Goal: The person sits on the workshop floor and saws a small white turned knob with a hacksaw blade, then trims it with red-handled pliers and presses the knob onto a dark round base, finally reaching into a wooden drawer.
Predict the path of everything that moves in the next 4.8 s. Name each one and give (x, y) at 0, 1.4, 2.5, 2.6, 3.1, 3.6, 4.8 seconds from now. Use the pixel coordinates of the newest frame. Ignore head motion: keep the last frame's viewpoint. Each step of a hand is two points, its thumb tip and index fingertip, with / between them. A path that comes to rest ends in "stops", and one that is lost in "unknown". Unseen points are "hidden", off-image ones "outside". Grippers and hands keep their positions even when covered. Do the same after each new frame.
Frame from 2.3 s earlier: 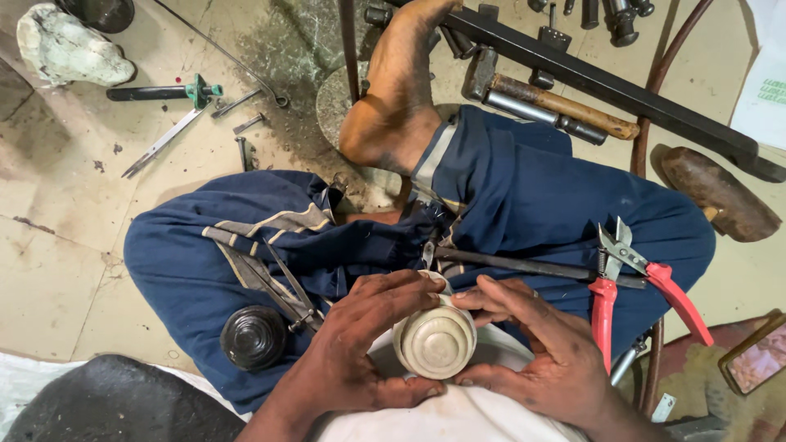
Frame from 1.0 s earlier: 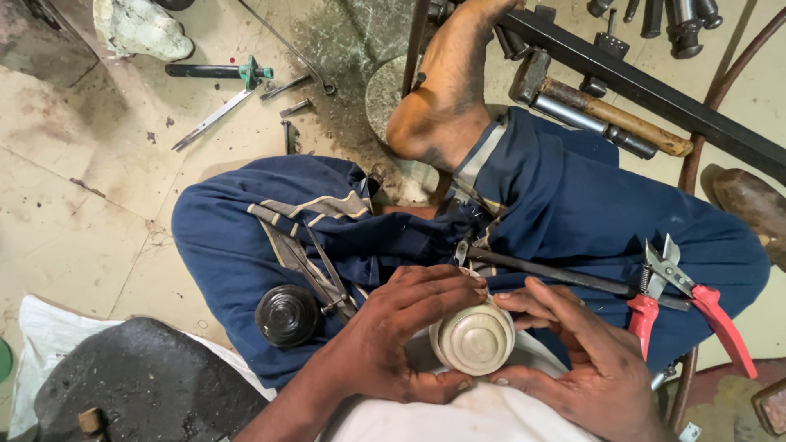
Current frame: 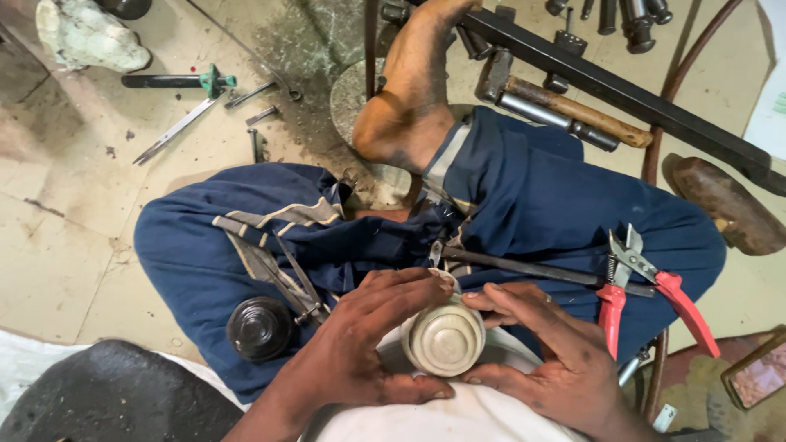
white turned knob with concentric rings: (445, 340) (452, 339) (448, 337) (448, 338) (446, 334) (457, 326) (470, 327)
white flared ceramic holder: (437, 307) (444, 318) (441, 317) (441, 317) (439, 316) (444, 313) (453, 326)
left hand: (444, 398)/(446, 290) (451, 389)/(456, 295) (445, 388)/(452, 291) (446, 387)/(453, 291) (437, 392)/(443, 280) (408, 359)/(438, 280) (444, 369)/(461, 288)
right hand: (470, 381)/(489, 282) (476, 376)/(499, 279) (473, 374)/(497, 277) (474, 376)/(495, 278) (474, 375)/(496, 278) (494, 360)/(509, 268) (491, 369)/(490, 289)

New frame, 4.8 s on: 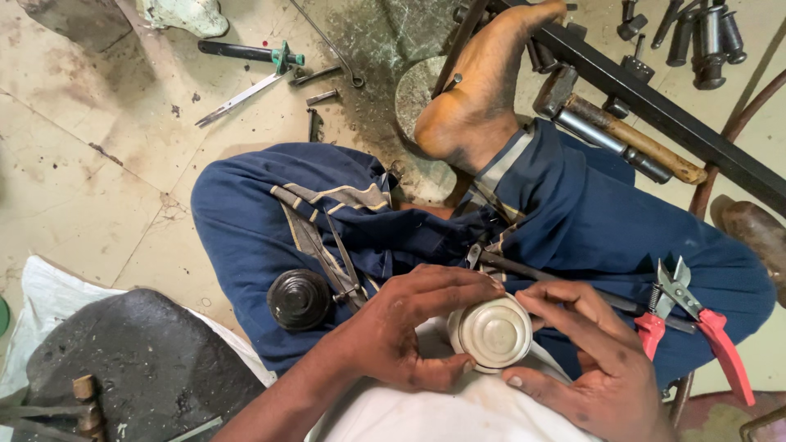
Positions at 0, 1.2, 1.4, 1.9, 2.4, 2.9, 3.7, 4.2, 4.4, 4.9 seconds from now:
white turned knob with concentric rings: (495, 333) (483, 313) (479, 290) (458, 250) (438, 212) (418, 176) stops
white flared ceramic holder: (479, 329) (483, 320) (477, 295) (423, 272) (451, 276) (354, 291) (209, 261) (214, 259) (210, 257) (207, 257)
left hand: (466, 369)/(496, 292) (473, 373)/(488, 264) (480, 338)/(488, 240) (502, 290)/(526, 227) (428, 290)/(458, 219) (355, 323)/(378, 223) (143, 263)/(197, 204) (154, 260)/(210, 208) stops
right hand: (510, 378)/(520, 299) (514, 347)/(521, 279) (516, 320)/(517, 260) (495, 255)/(487, 233) (501, 245)/(437, 249) (474, 260)/(465, 242) (497, 224)/(500, 216) (494, 247)/(501, 240) (495, 247)/(501, 241) (488, 263)/(501, 247)

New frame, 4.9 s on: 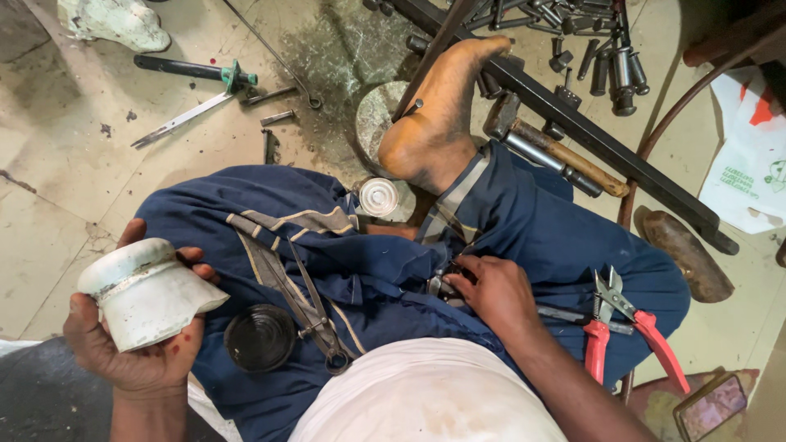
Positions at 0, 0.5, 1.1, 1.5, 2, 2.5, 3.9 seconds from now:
left hand: (74, 306)/(145, 241) (77, 306)/(148, 243) (76, 304)/(147, 242) (68, 298)/(136, 239) (451, 54)/(457, 65) (387, 69)/(393, 70) (466, 54)/(472, 68)
right hand: (449, 278)/(460, 262) (459, 270)/(461, 256) (459, 271)/(467, 262) (522, 282)/(521, 277) outside outside outside

